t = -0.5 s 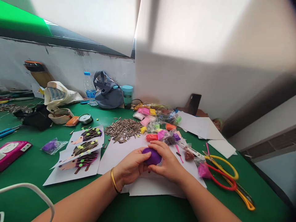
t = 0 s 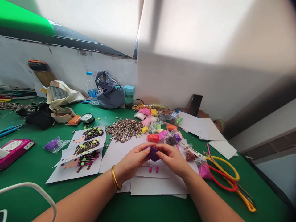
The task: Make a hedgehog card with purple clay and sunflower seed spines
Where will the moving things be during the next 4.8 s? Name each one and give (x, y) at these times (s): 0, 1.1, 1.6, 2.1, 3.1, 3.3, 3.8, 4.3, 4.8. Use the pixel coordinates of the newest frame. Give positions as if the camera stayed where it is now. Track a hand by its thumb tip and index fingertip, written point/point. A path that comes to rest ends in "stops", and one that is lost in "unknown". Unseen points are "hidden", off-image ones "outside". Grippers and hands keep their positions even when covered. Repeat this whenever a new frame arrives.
left hand: (152, 148)/(155, 144) (172, 209)/(189, 198) unknown
right hand: (157, 152)/(153, 148) (159, 152)/(157, 151) (160, 150)/(158, 148) (162, 148)/(160, 146) (159, 152)/(157, 150) (159, 152)/(157, 150) (160, 153)/(157, 151) (161, 151)/(157, 148) (162, 154)/(157, 148)

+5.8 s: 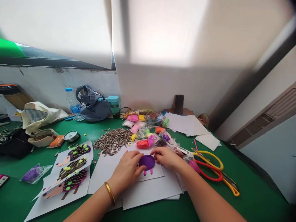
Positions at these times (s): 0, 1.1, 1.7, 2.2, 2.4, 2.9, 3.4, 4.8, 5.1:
flat purple clay disc: (147, 162) (147, 164) (148, 166) (146, 166) (143, 165) (144, 167) (146, 168) (149, 163) (149, 163)
white card with hedgehog face and pink legs: (148, 168) (146, 169) (147, 172) (144, 171) (141, 170) (141, 172) (142, 174) (144, 171) (142, 172)
left hand: (144, 167)/(145, 157) (136, 159)/(136, 158) (137, 160)/(136, 160) (136, 156)/(137, 158) (138, 156)/(138, 160) (139, 161)/(135, 167) (140, 162)/(141, 164) (143, 179)/(145, 149) (143, 180)/(145, 149)
right hand: (157, 157)/(150, 156) (157, 157)/(153, 156) (157, 152)/(154, 151) (156, 154)/(156, 156) (154, 153)/(154, 155) (149, 156)/(149, 153) (149, 160)/(149, 158) (156, 160)/(149, 160) (154, 159)/(148, 158)

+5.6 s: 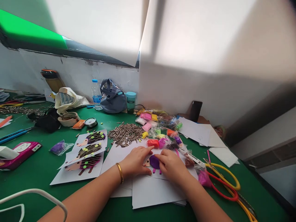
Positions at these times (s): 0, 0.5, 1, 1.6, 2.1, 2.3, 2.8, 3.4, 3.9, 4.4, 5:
right hand: (161, 161)/(155, 158) (157, 164)/(151, 159) (157, 165)/(150, 161) (158, 170)/(150, 168) (167, 168)/(154, 167) (164, 165)/(156, 162) (156, 166)/(158, 159) (163, 163)/(168, 161) (164, 160)/(170, 160) (165, 155)/(168, 157) (168, 154)/(168, 156)

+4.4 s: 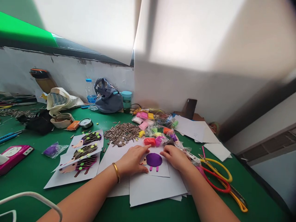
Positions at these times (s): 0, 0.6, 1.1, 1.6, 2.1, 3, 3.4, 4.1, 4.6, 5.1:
flat purple clay disc: (154, 160) (154, 161) (150, 158) (149, 160) (148, 163) (152, 158) stops
white card with hedgehog face and pink legs: (153, 164) (154, 165) (148, 161) (148, 163) (146, 169) (149, 162) (149, 162) (149, 162) (147, 164) (149, 161)
left hand: (147, 174)/(153, 146) (149, 174)/(153, 147) (148, 153)/(144, 152) (149, 159)/(147, 158) (150, 159)/(147, 162) (146, 149)/(143, 157) (148, 156)/(144, 158) (147, 157)/(144, 159) (147, 155)/(143, 159) (148, 159)/(147, 156)
right hand: (161, 153)/(165, 155) (165, 152)/(164, 154) (160, 147)/(158, 147) (154, 156)/(152, 157) (152, 156)/(151, 160) (156, 152)/(153, 155) stops

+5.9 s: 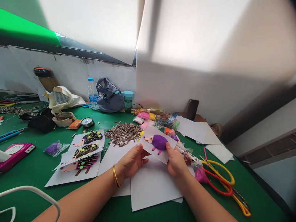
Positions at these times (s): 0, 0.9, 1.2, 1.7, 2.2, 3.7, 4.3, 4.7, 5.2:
flat purple clay disc: (160, 142) (154, 147) (153, 147) (154, 146) (153, 147) (151, 154) stops
white card with hedgehog face and pink legs: (157, 144) (151, 148) (151, 148) (152, 148) (151, 148) (148, 157) stops
left hand: (142, 143)/(148, 144) (149, 148)/(150, 141) (146, 145)/(149, 142) (149, 148)/(151, 140) (150, 149)/(152, 143) (146, 148)/(144, 140) stops
right hand: (167, 141)/(163, 138) (158, 148)/(153, 143) (157, 149)/(153, 142) (158, 148)/(154, 145) (154, 152)/(151, 145) (152, 159)/(149, 151) stops

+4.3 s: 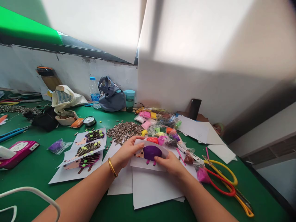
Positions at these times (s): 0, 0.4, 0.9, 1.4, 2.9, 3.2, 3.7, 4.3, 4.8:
right hand: (154, 157)/(151, 151) (154, 158)/(151, 151) (154, 158)/(151, 151) (154, 158)/(151, 151) (156, 151)/(152, 147) stops

